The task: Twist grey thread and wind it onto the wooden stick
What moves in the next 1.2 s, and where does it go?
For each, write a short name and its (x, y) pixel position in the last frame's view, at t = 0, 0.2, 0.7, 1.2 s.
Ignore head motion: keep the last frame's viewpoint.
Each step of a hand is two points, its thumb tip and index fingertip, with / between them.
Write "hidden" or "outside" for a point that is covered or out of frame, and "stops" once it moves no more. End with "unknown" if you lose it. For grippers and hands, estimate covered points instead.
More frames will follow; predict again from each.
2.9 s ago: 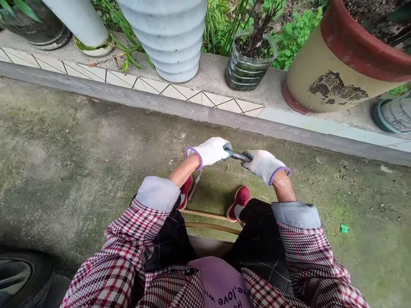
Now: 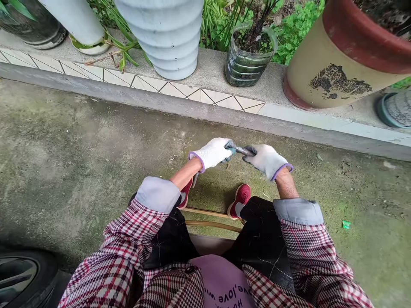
thick wooden stick wound with grey thread: (243, 151) (245, 143) (246, 144) (230, 138)
left hand: (233, 152)/(234, 155) (235, 148)/(235, 150) (236, 142)/(236, 143) (234, 145)/(231, 145)
right hand: (243, 160)/(244, 159) (240, 152)/(242, 153) (235, 147)/(241, 149) (238, 148)/(235, 142)

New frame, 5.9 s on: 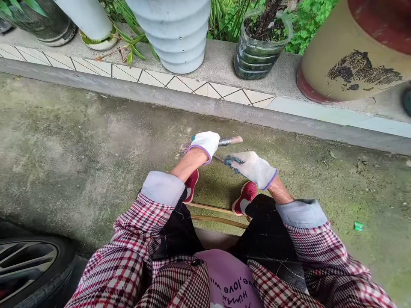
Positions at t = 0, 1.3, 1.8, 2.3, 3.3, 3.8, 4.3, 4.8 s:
thick wooden stick wound with grey thread: (218, 143) (222, 158) (220, 161) (223, 135) (225, 155) (226, 163) (226, 141) (225, 161)
thin short stick spool of thread: (220, 160) hidden hidden (223, 156) (225, 161) (219, 148) (229, 156) hidden
left hand: (214, 144)/(214, 145) (221, 165)/(218, 159) (216, 163)/(216, 164) (220, 143)/(220, 142) unknown
right hand: (229, 161)/(230, 167) (245, 150)/(240, 154) (244, 148)/(239, 151) (229, 160)/(231, 166) (233, 157)/(234, 164) (244, 154)/(241, 158) (233, 155)/(237, 163) (244, 156)/(242, 161)

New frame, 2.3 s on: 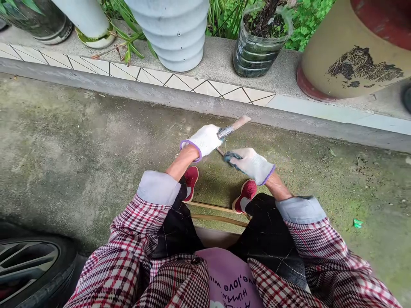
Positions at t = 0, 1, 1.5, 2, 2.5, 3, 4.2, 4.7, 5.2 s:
thick wooden stick wound with grey thread: (222, 133) (224, 153) (225, 162) (225, 140) (225, 160) (225, 137) (220, 136) (226, 160) (224, 145)
thin short stick spool of thread: (222, 155) (225, 160) (219, 147) (229, 155) hidden hidden (227, 152) (228, 156) (229, 159)
right hand: (229, 158)/(230, 165) (233, 155)/(234, 162) (244, 153)/(241, 157) (233, 154)/(236, 161) (244, 155)/(242, 159) (236, 151)/(235, 155) (233, 155)/(234, 163) unknown

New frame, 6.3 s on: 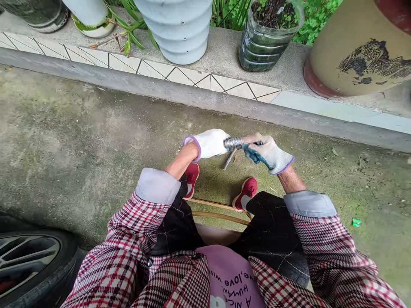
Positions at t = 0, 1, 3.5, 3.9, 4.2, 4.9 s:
thick wooden stick wound with grey thread: (229, 143) (231, 147) (227, 144) (235, 155) (233, 146) (232, 158)
thin short stick spool of thread: (230, 158) (238, 162) (243, 167) (244, 167) (243, 167) (243, 173)
left hand: (225, 152)/(224, 153) (228, 155)/(227, 157) (223, 146)/(221, 147) (228, 159)/(230, 160) (228, 152)/(228, 153) (226, 160)/(227, 161)
right hand: (241, 145)/(240, 150) (242, 147)/(241, 150) (248, 153)/(244, 158) (254, 144)/(250, 147) (243, 145)/(244, 148) (252, 148)/(249, 152)

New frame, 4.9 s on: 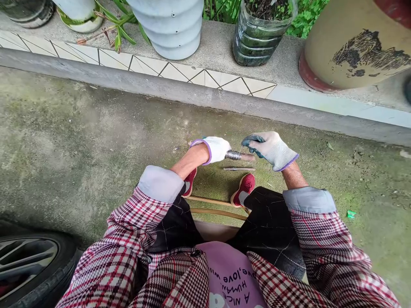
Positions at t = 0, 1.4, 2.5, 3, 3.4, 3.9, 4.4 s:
thick wooden stick wound with grey thread: (228, 154) (231, 140) (223, 131) (224, 154) (224, 127) (226, 155) hidden
left hand: (223, 156)/(223, 158) (227, 148)/(228, 148) (221, 140)/(220, 140) (219, 153)/(219, 156) (226, 139)/(226, 140) (221, 155)/(221, 156) unknown
right hand: (247, 144)/(245, 148) (244, 142)/(244, 146) (232, 150)/(231, 156) (243, 147)/(241, 152) (235, 146)/(233, 152) (247, 147)/(242, 150) (234, 149)/(231, 154)

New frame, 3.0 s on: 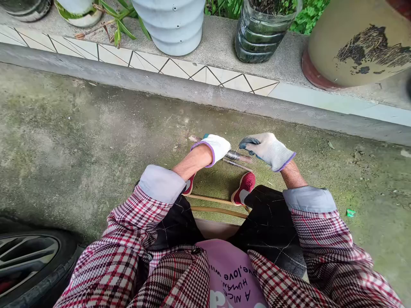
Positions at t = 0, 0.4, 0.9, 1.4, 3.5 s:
thick wooden stick wound with grey thread: (225, 152) (226, 125) (228, 153) hidden (228, 135)
thin short stick spool of thread: (238, 165) (236, 166) (235, 168) (234, 167) (229, 155)
left hand: (220, 152)/(220, 154) (228, 137)/(227, 138) (223, 153)/(222, 154) unknown
right hand: (245, 145)/(243, 150) (236, 144)/(234, 150) (248, 145)/(243, 148) (235, 147)/(233, 153) (237, 147)/(236, 153)

